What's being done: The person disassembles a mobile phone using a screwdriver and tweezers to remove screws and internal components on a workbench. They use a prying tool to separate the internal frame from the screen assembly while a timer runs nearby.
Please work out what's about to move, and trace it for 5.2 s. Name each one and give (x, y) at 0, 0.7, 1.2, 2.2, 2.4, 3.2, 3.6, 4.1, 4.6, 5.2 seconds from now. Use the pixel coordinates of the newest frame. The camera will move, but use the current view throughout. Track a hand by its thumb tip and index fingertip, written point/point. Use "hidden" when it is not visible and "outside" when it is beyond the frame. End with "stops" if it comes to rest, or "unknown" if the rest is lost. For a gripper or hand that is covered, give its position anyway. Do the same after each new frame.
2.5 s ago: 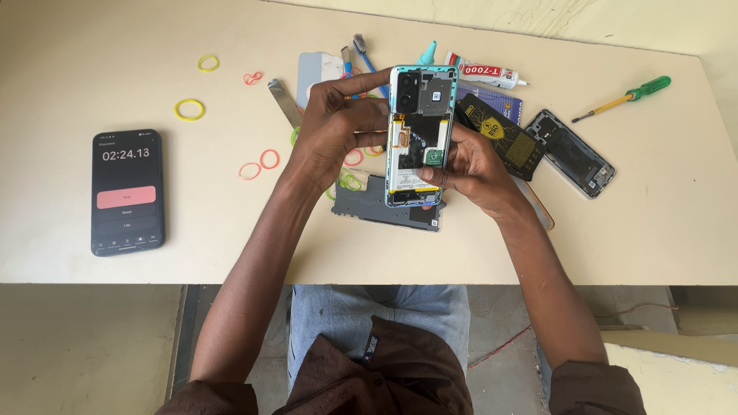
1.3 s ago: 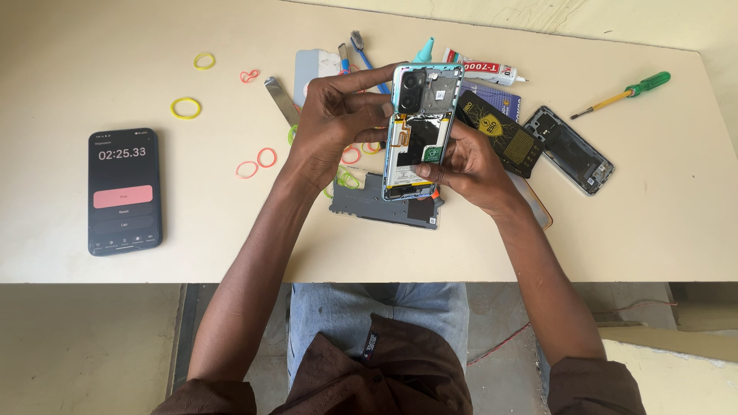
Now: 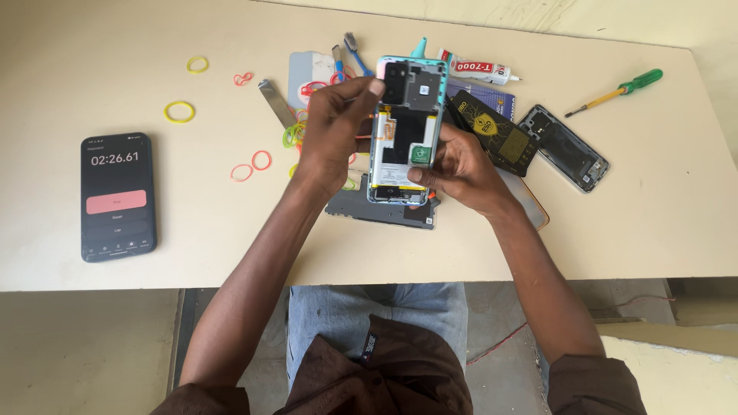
opened teal-framed smartphone: (408, 130) (380, 117) (390, 129) (385, 138) (380, 137) (383, 134) (383, 135) (383, 138) stops
orange-handled screwdriver: (432, 195) (429, 181) (483, 81) (446, 111) (443, 107) (458, 103) (456, 102) (454, 108) stops
left hand: (377, 85)/(393, 90) (344, 66)/(362, 39) (384, 85)/(396, 28) (410, 110)/(408, 41) (409, 106)/(405, 35) (386, 92)/(400, 36) (385, 88)/(400, 40) (386, 89)/(402, 43) (384, 91)/(402, 45) (384, 88)/(410, 46)
right hand: (409, 177)/(405, 137) (420, 162)/(420, 151) (499, 81)/(494, 77) (451, 113)/(453, 97) (456, 105)/(452, 96) (446, 97)/(451, 76) (448, 101)/(449, 74) (449, 113)/(446, 72) (447, 114)/(440, 92) (465, 113)/(439, 93)

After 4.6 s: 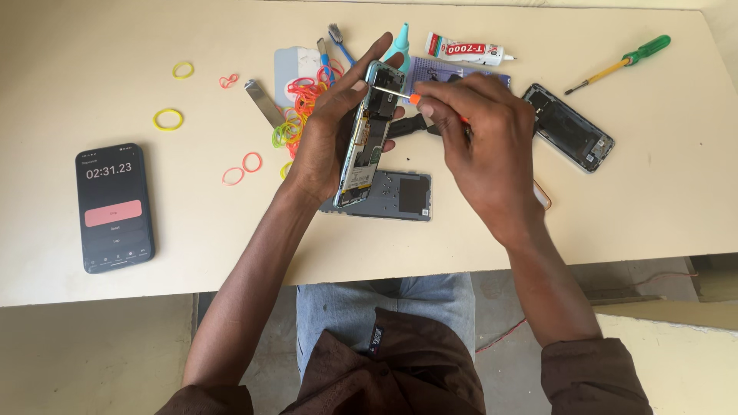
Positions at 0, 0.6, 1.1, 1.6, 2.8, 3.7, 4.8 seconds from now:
opened teal-framed smartphone: (369, 136) (372, 139) (381, 142) (383, 144) (375, 144) (367, 142) (391, 163)
orange-handled screwdriver: (429, 103) (431, 104) (454, 93) (447, 97) (439, 94) (433, 92) (440, 93)
left hand: (362, 89)/(380, 40) (361, 86)/(388, 41) (361, 80)/(399, 59) (366, 85)/(405, 67) (371, 87)/(390, 55) (360, 83)/(387, 55) (369, 85)/(405, 87)
right hand: (427, 108)/(419, 86) (445, 106)/(415, 87) (450, 99)/(447, 81) (441, 102)/(438, 86) (438, 98)/(431, 78) (429, 92)/(424, 73) (431, 92)/(431, 80)

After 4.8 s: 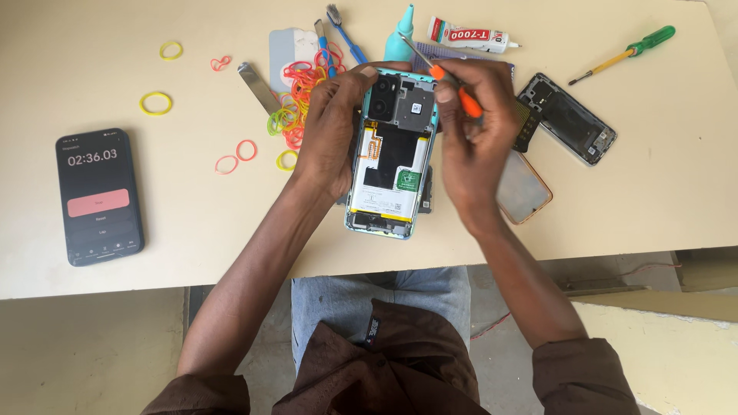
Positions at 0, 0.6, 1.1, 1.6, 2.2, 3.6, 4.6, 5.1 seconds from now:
opened teal-framed smartphone: (392, 153) (413, 143) (390, 126) (388, 127) (363, 143) (334, 123) (353, 75) (329, 77)
orange-handled screwdriver: (445, 81) (459, 61) (457, 86) (436, 99) (432, 97) (460, 120) hidden hidden
black-handled prying tool: (443, 122) (443, 122) (443, 122) (443, 122) (443, 122) (443, 122) (485, 69) (484, 106)
left hand: (371, 70)/(408, 73) (415, 92)/(435, 56) (375, 74)/(394, 61) (376, 74)/(393, 70) (385, 81)/(390, 82) (282, 44)/(338, 47) (330, 49)/(356, 51) (346, 67)/(323, 58)
right hand: (436, 79)/(436, 67) (448, 65)/(449, 50) (454, 88)/(457, 69) (433, 100)/(427, 86) (437, 93)/(444, 79) (452, 120)/(456, 112) (494, 54)/(457, 37) (425, 108)/(449, 89)

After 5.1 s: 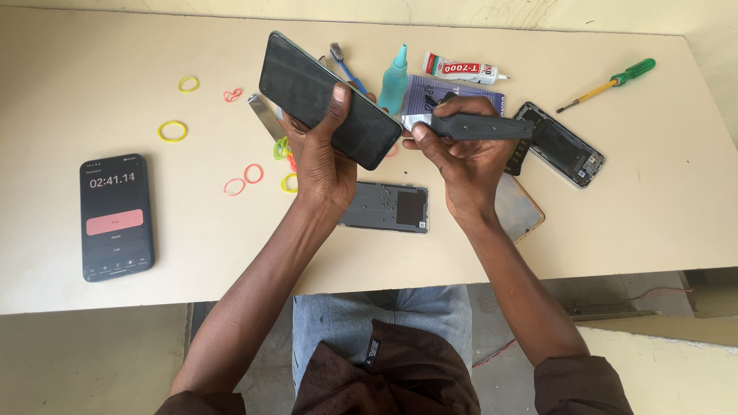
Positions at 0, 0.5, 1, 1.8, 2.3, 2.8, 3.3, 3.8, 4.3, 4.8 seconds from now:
opened teal-framed smartphone: (330, 101) (319, 95) (311, 93) (337, 99) (325, 96) (320, 92) (328, 100) (342, 108) (362, 117) (374, 140)
black-handled prying tool: (470, 127) (459, 154) (455, 162) (479, 168) (467, 170) (431, 184) (456, 176) (437, 186) (466, 155) (469, 163)
left hand: (346, 92)/(325, 84) (336, 93)/(302, 77) (340, 100)/(299, 84) (349, 101)/(324, 82) (342, 99)/(308, 77) (347, 103)/(310, 86) (354, 105)/(317, 85) (351, 98)/(357, 92) (363, 100)/(371, 98) (360, 107)/(368, 100)
right hand: (419, 129)/(440, 111) (408, 137)/(422, 126) (405, 140)/(417, 138) (426, 149)/(437, 143) (415, 149)/(426, 144) (410, 150)/(415, 140) (408, 146)/(417, 142) (404, 147)/(412, 139) (414, 136)/(422, 129) (416, 137)/(427, 125)

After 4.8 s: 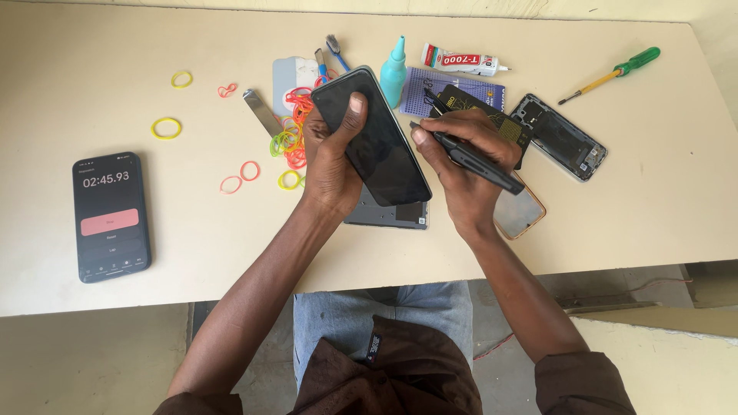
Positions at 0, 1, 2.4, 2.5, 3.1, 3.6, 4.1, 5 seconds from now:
opened teal-framed smartphone: (371, 136) (373, 141) (390, 159) (390, 158) (371, 147) (345, 112) (349, 101) (326, 95)
black-handled prying tool: (469, 159) (451, 180) (456, 179) (477, 152) (481, 132) (471, 156) (475, 149) (459, 151)
left hand: (357, 102)/(365, 94) (376, 108)/(382, 105) (402, 127)/(404, 118) (397, 123)/(402, 117) (338, 86)/(352, 87) (340, 90)/(330, 81) (358, 96)/(331, 80) (340, 89)/(305, 66)
right hand: (415, 132)/(426, 120) (413, 135)/(427, 132) (419, 129)/(434, 128) (423, 117)/(437, 116) (430, 114)/(432, 111) (415, 134)/(425, 122) (424, 135)/(424, 122) (399, 142)/(403, 133)

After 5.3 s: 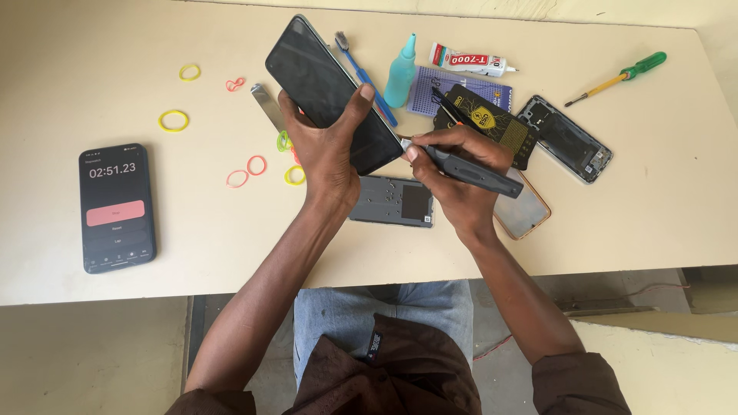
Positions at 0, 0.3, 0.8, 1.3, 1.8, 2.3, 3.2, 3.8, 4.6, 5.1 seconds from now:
opened teal-framed smartphone: (334, 96) (325, 95) (332, 95) (329, 95) (321, 99) (346, 76) (428, 112) (400, 131) (386, 123) (354, 118)
black-handled prying tool: (464, 168) (453, 181) (472, 174) (470, 178) (426, 186) (480, 153) (520, 142) (515, 155) (479, 166) (465, 151)
left hand: (368, 91)/(305, 73) (354, 89)/(300, 68) (356, 92)/(304, 74) (362, 94)/(288, 72) (354, 88)/(285, 72) (334, 86)/(314, 59) (469, 158)/(430, 59) (426, 146)/(401, 91) (421, 132)/(383, 81) (353, 76)/(320, 59)
right hand: (411, 151)/(419, 141) (406, 162)/(410, 155) (423, 154)/(432, 148) (420, 150)/(427, 143) (410, 148)/(414, 135) (444, 116)/(427, 106) (575, 118)/(493, 114) (444, 135)/(458, 127) (427, 127)/(439, 117) (406, 134)/(412, 124)

